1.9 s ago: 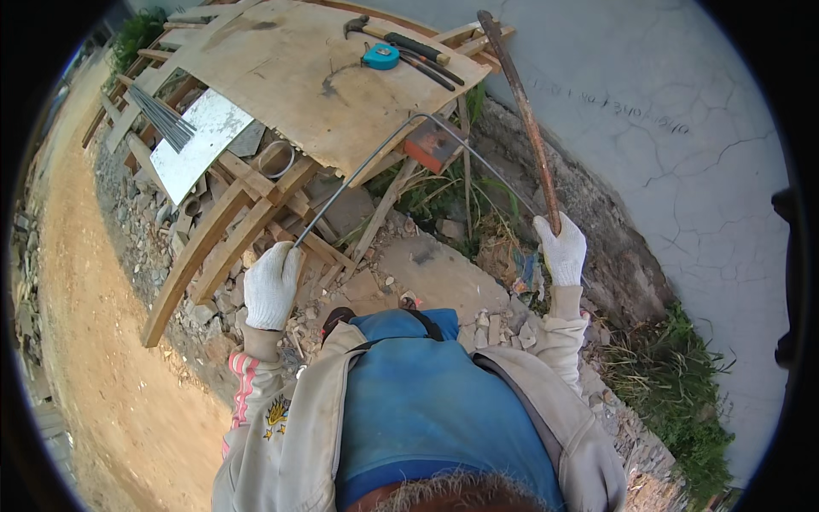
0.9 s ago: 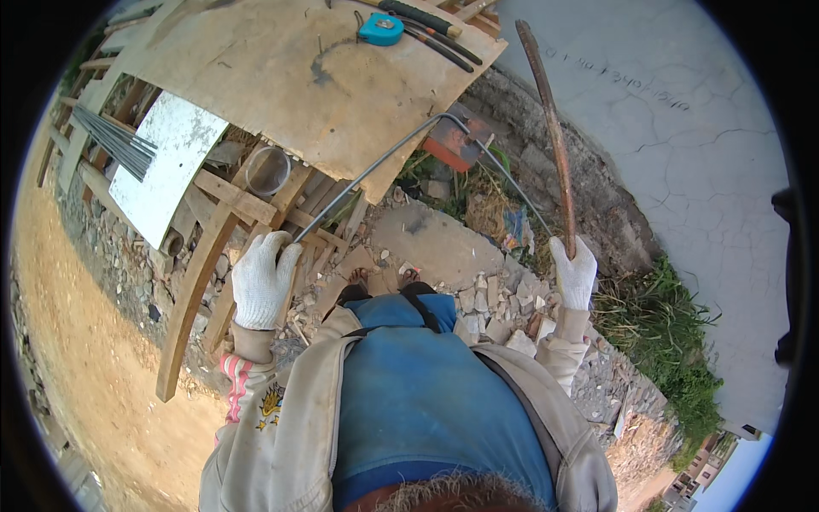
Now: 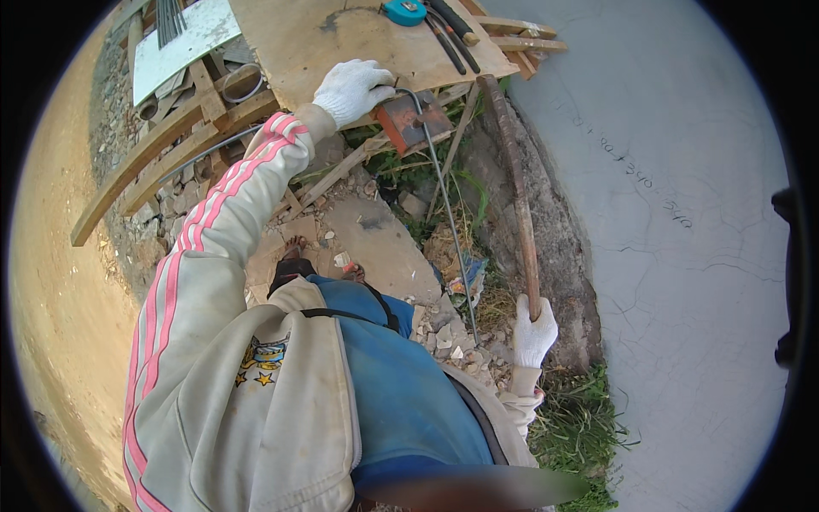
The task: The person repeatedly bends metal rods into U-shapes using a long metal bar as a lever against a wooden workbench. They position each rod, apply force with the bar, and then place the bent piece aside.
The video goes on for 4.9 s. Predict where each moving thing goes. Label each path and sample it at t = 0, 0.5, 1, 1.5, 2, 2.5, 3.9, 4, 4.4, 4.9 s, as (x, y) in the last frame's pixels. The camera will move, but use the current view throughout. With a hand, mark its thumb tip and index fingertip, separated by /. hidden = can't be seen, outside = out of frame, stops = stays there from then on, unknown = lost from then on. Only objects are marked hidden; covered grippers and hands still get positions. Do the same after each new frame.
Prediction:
bent steel rod: (407, 91) (404, 91) (403, 92) (403, 90) (415, 92) (404, 93) (393, 90) (397, 92) (390, 93) (375, 90)
long rusty bending bar: (522, 198) (504, 191) (503, 183) (509, 189) (495, 237) (472, 256) (432, 262) (427, 268) (418, 259) (407, 263)
left hand: (391, 89)/(388, 82) (387, 90)/(384, 82) (384, 92)/(381, 84) (389, 90)/(386, 81) (398, 87)/(396, 78) (359, 115)/(373, 95) (272, 214)/(276, 223) (272, 214)/(276, 223) (265, 208)/(268, 215) (274, 175)/(264, 191)
right hand: (522, 297)/(528, 306) (562, 247)/(575, 251) (562, 220)/(572, 221) (566, 231)/(574, 236) (520, 313)/(526, 324) (471, 327)/(482, 348) (407, 372)/(412, 381) (404, 368)/(409, 379) (388, 366)/(399, 375) (366, 358)/(384, 364)

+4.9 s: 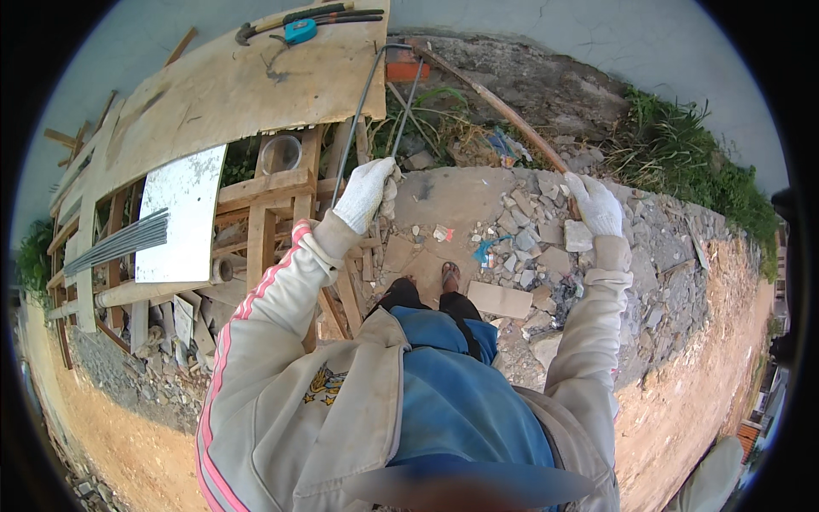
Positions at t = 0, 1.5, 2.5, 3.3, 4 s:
bent steel rod: (389, 46) (383, 47) outside (290, 41) (409, 21)
long rusty bending bar: (509, 114) (525, 112) (486, 68) (415, 11) outside
left hand: (391, 161)/(397, 179) (415, 145)/(420, 156) (383, 80)/(402, 82) (401, 67)/(397, 81) (398, 39)/(394, 25)
right hand: (567, 175)/(572, 179) (550, 148)/(564, 148) (462, 117)/(450, 112) (450, 48)/(452, 53) (461, 7)/(451, 16)

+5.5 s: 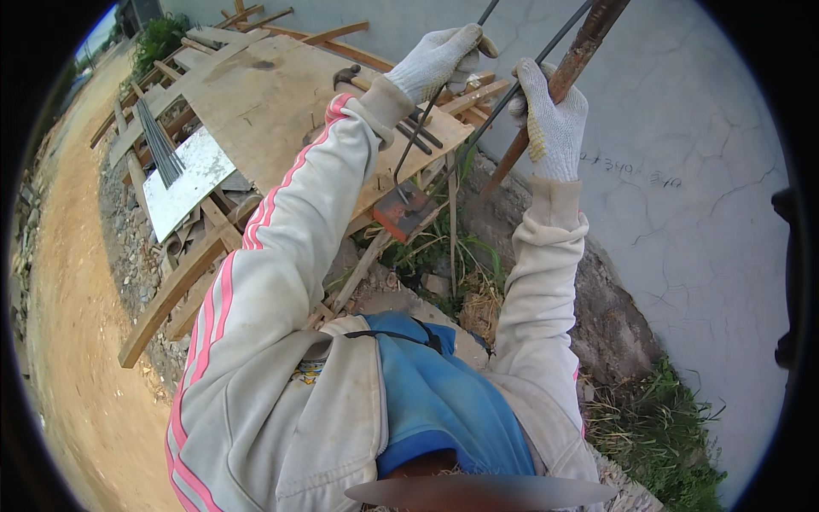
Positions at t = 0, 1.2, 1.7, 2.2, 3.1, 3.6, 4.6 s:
bent steel rod: (399, 179) (486, 155) (439, 181) (369, 173) (372, 170) (382, 179) (376, 170)
long rusty bending bar: (567, 74) (633, 120) (572, 224) (501, 256) (511, 272) (484, 266) (497, 232)
left hand: (477, 33)/(492, 60) (480, 84)/(493, 95) (405, 191)/(413, 175) (356, 172)/(342, 159) (362, 149)/(336, 126) (365, 149)/(335, 122) (362, 143)/(332, 120)
right hand: (522, 65)/(515, 75) (602, 86)/(596, 88) (532, 200)/(529, 195) (469, 248)/(465, 250) (492, 310)/(494, 307) (505, 292)/(511, 291) (507, 242)/(527, 236)

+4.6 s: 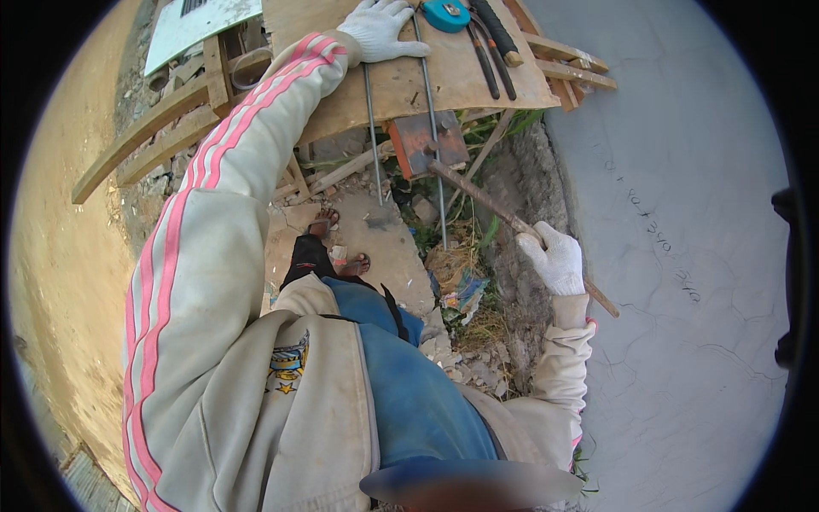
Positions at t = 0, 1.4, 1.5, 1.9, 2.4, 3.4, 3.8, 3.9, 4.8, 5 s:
bent steel rod: (426, 79) (434, 84) (436, 89) (441, 90) (439, 86) (438, 89) (436, 89) (435, 89) (422, 85) (447, 95)
long rusty bending bar: (514, 223) (469, 261) (466, 268) (472, 276) (482, 280) (458, 268) (461, 273) (466, 279) (449, 288) (444, 285)
left hand: (427, 44)/(408, 3) (432, 45)/(423, 8) (433, 46)/(425, 9) (436, 46)/(430, 10) (438, 42)/(432, 9) (435, 40)/(431, 11) (431, 40)/(427, 11) (431, 40)/(427, 11) (426, 35)/(423, 8) (438, 54)/(427, 16)
right hand: (518, 240)/(540, 247) (476, 365)/(483, 373) (466, 374)/(471, 383) (460, 381)/(467, 397) (454, 375)/(460, 387) (421, 350)/(429, 357) (440, 368)/(445, 375) (448, 374)/(453, 386) (402, 398)/(410, 411) (398, 396)/(410, 405)

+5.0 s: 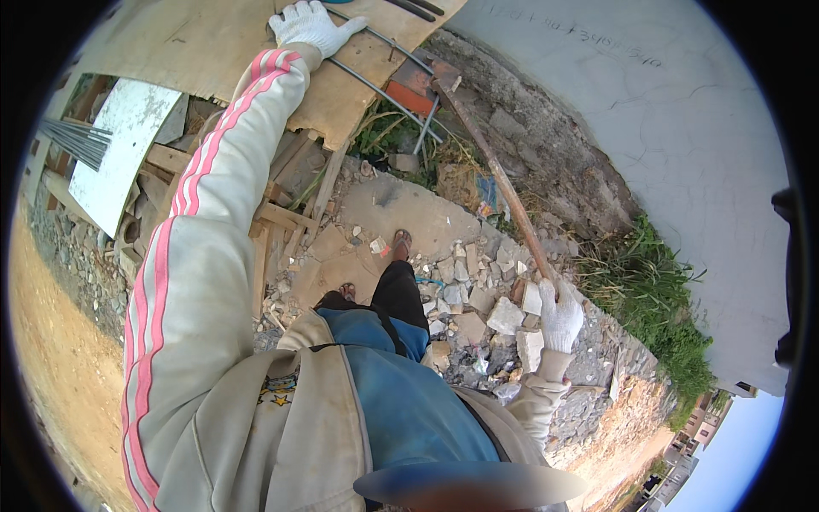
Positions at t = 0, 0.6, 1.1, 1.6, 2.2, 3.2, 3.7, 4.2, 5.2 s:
long rusty bending bar: (503, 179) (504, 175) (505, 185) (496, 193) (505, 194) (502, 196) (479, 199) (491, 197) (542, 174)
left hand: (361, 20)/(321, 2) (361, 26)/(310, 5) (360, 28)/(312, 4) (371, 28)/(317, 4) (370, 29)/(318, 5) (371, 29)/(317, 5) (374, 30)/(320, 7) (374, 30)/(320, 7) (358, 26)/(347, 8)
right hand: (543, 284)/(554, 286) (567, 285)/(576, 275) (557, 288)/(564, 289) (525, 308)/(535, 315) (542, 307)/(550, 314) (534, 306)/(542, 316) (488, 324)/(497, 335) (509, 316)/(515, 327) (475, 242)/(477, 248)

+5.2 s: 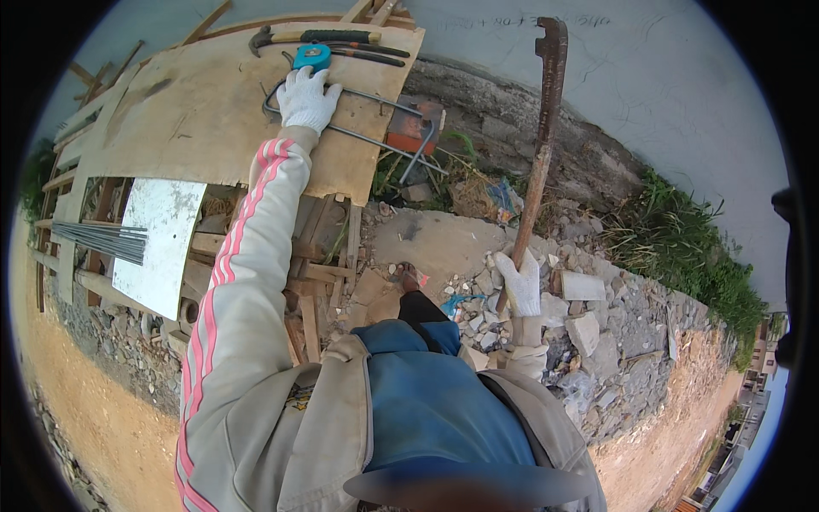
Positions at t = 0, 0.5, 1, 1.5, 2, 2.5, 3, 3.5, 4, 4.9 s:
bent steel rod: (367, 96) (375, 94) (364, 85) (351, 97) (356, 103) (381, 114) (388, 113) (390, 113) (389, 115) (395, 107)
long rusty bending bar: (539, 173) (452, 139) (472, 97) (437, 81) (447, 88) (505, 128) (511, 147) (516, 117) (511, 112) (517, 138)
left hand: (341, 88)/(325, 73) (345, 89)/(340, 81) (323, 111)/(323, 98) (318, 122)/(312, 117) (355, 98)/(317, 92) (358, 102)/(313, 91) (373, 103)/(317, 89) (371, 103)/(317, 90) (370, 105)/(318, 90) (364, 90)/(340, 82)
right hand: (500, 250)/(503, 255) (436, 165)/(434, 175) (452, 128)/(452, 129) (440, 133)/(442, 138) (440, 137)/(439, 140) (522, 163)/(518, 161) (544, 160)/(555, 160) (527, 120)/(543, 112) (519, 117)/(534, 105) (522, 146)/(544, 141)

